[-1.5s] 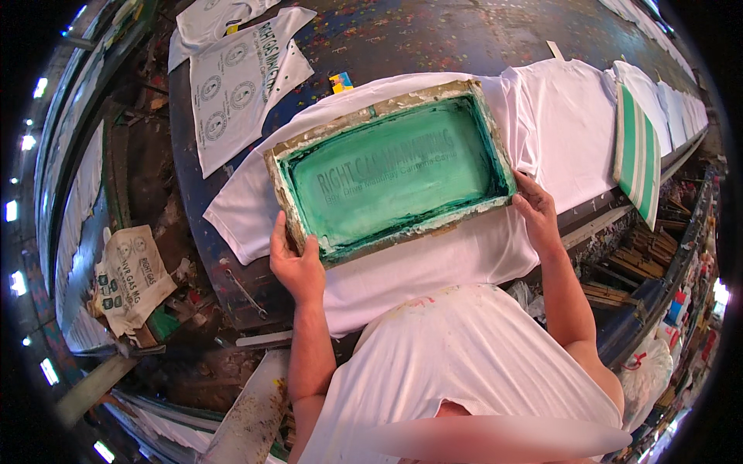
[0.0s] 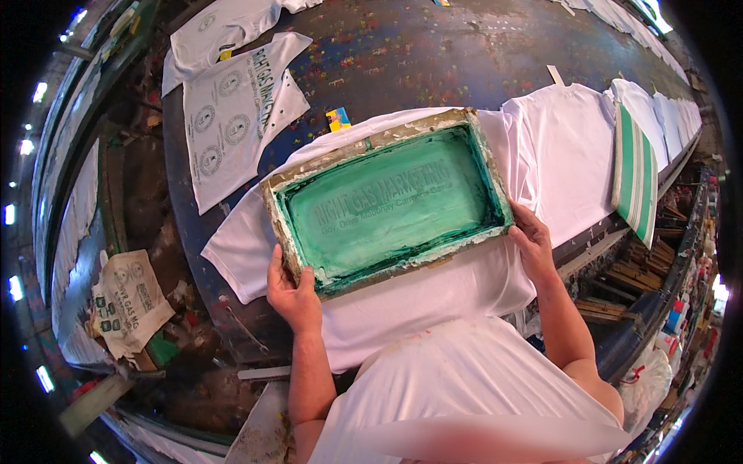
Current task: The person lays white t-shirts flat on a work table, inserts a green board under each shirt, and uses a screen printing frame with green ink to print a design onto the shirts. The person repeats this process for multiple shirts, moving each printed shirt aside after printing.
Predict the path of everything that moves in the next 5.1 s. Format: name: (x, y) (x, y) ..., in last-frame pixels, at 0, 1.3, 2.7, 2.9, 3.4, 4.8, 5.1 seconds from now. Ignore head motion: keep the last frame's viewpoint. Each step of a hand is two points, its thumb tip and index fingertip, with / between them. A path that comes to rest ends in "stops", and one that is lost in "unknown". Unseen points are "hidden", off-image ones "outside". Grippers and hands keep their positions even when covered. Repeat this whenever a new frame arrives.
left hand: (309, 268)/(278, 246) (311, 275)/(281, 253) (234, 261)/(214, 253) (234, 261)/(219, 251) (233, 274)/(220, 264) (304, 258)/(278, 242) (305, 260)/(280, 236)
right hand: (511, 229)/(508, 201) (511, 231)/(508, 204) (520, 202)/(514, 184) (515, 204)/(507, 187) (510, 198)/(503, 184) (501, 200)/(492, 179) (503, 204)/(494, 180)

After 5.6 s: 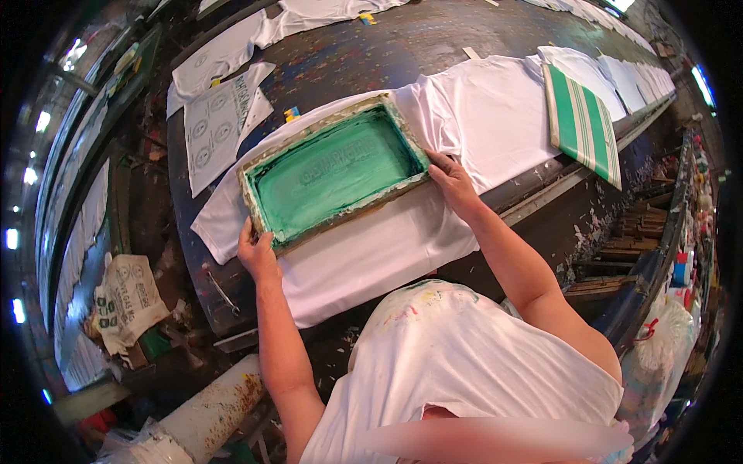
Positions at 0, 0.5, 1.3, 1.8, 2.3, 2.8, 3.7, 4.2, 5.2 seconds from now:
wooden screen printing frame with green ink: (332, 172) (333, 172) (332, 171) (330, 174) (330, 176) (334, 173) (364, 159) stops
green and white striped board: (582, 122) (582, 122) (582, 122) (582, 122) (582, 122) (582, 122) (582, 122) (588, 129) (631, 119)
left hand: (269, 232)/(252, 216) (262, 237)/(245, 219) (269, 231)/(252, 217) (276, 227)/(258, 212) (273, 228)/(256, 213) (270, 227)/(251, 215) (464, 183)/(460, 185) (474, 143)/(466, 128) (466, 161)/(454, 147)
right hand: (428, 166)/(422, 152) (420, 171)/(417, 154) (431, 169)/(425, 153) (441, 163)/(436, 149) (439, 164)/(433, 149) (434, 166)/(427, 154) (603, 185)/(600, 183) (609, 173)/(605, 169) (622, 155)/(616, 149)

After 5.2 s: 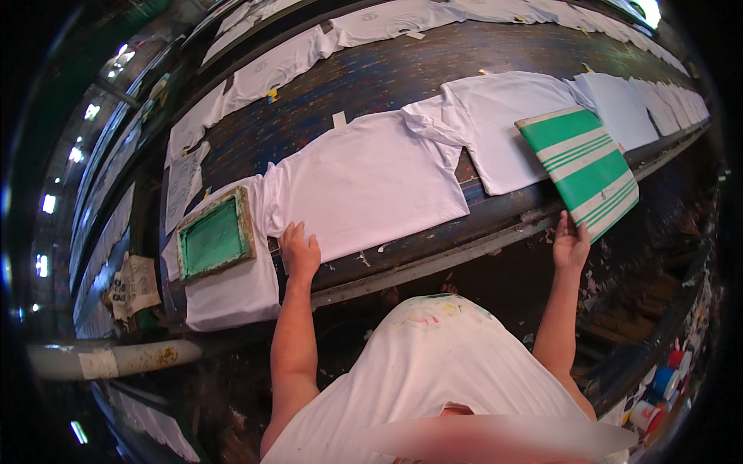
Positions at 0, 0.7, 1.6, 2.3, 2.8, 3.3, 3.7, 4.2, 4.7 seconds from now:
white t-shirt: (369, 186) (358, 186) (399, 215) (385, 201) (280, 41) (366, 184) (363, 186) (374, 187) (372, 183)
left hand: (310, 238)/(299, 224) (281, 238)/(279, 240) (332, 234)/(334, 241) (222, 236)/(232, 224) (138, 133)/(132, 126) (271, 229)/(276, 224) (346, 293)/(342, 277) (364, 281)/(365, 277) (365, 279)/(365, 277)
right hand: (582, 221)/(576, 212) (472, 196)/(479, 196) (477, 183)/(481, 185) (556, 113)/(558, 88) outside (463, 136)/(460, 128) (472, 225)/(466, 206) (500, 241)/(494, 235) (596, 206)/(590, 199)

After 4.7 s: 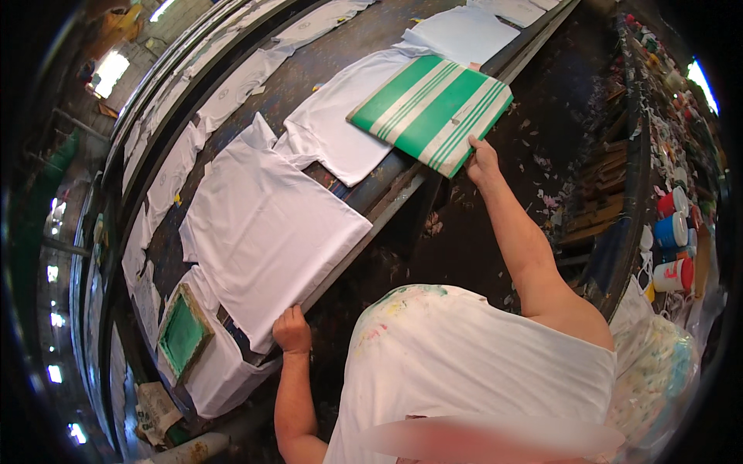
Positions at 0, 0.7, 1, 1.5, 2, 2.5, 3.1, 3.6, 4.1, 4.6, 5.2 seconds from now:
green and white striped board: (433, 113) (427, 148) (460, 172) (400, 264) (377, 357) (359, 310) (313, 296) (308, 303) (308, 303) (308, 303) hidden
white t-shirt: (269, 232) (271, 241) (268, 246) (249, 254) (243, 263) (223, 268) (215, 270) (229, 240) (251, 228) hidden hidden
left hand: (298, 311)/(297, 310) (277, 342)/(273, 335) (271, 351)/(267, 343) (276, 343)/(275, 343) (243, 307)/(240, 309) (237, 324)/(235, 319) (245, 324)/(239, 322) (242, 340)/(239, 338) (308, 256)/(293, 244) unknown
right hand: (472, 131)/(466, 130) (487, 156)/(476, 152) (502, 193)/(482, 189) (461, 269)/(437, 264) (438, 324)/(419, 327) (427, 281)/(410, 280) (347, 320)/(345, 321) (260, 257)/(252, 242) unknown

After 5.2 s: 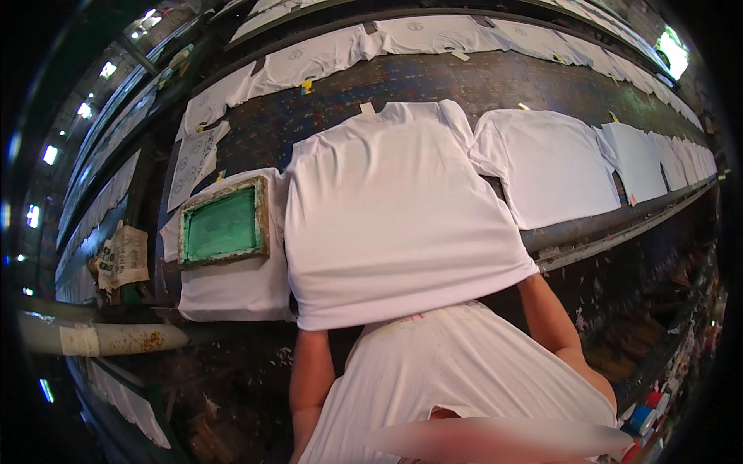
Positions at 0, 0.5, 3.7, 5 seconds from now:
white t-shirt: hidden hidden (414, 247) (411, 224)

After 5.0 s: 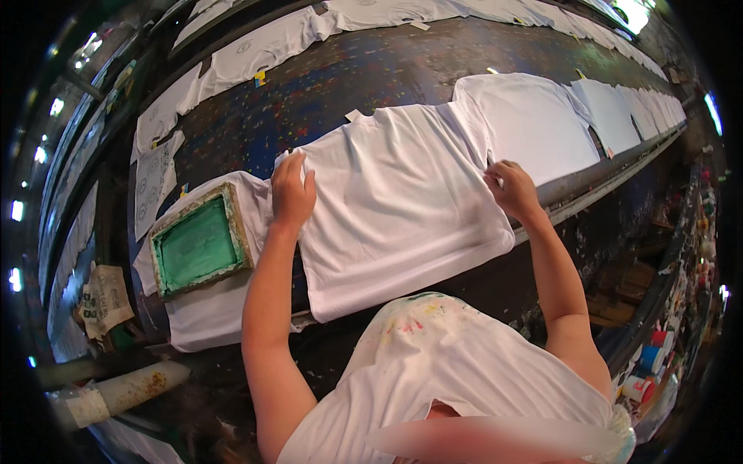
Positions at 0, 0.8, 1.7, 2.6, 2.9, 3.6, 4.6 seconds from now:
white t-shirt: (397, 206) (384, 203) (387, 200) (381, 209) (379, 208) (391, 200) (391, 200)
left hand: (311, 173)/(303, 156) (242, 196)/(241, 193) (300, 230)/(292, 228) (311, 302)/(314, 293) (341, 274)/(333, 246) (395, 145)/(374, 118) (334, 180)/(300, 168)
right hand: (488, 178)/(489, 175) (442, 109)/(448, 110) (484, 147)/(486, 140) (495, 221)/(498, 217) (492, 216)/(493, 212) (495, 210)/(498, 208) (510, 191)/(509, 188)

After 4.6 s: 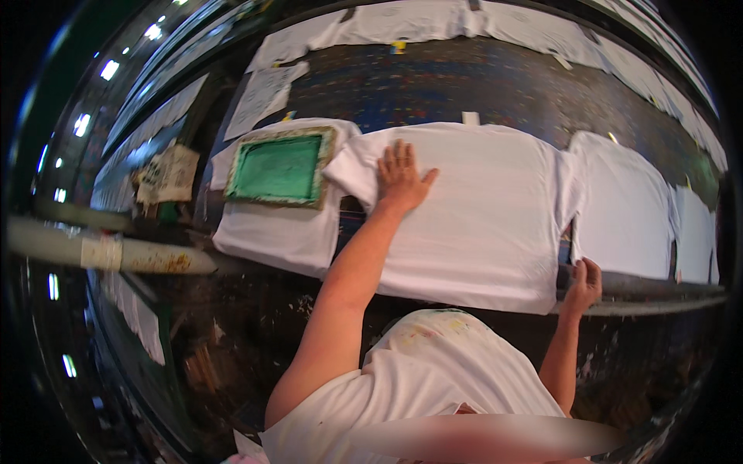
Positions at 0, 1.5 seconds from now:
left hand: (434, 171)/(408, 145) (244, 174)/(240, 169)
right hand: (580, 262)/(580, 259) (343, 202)/(349, 187)

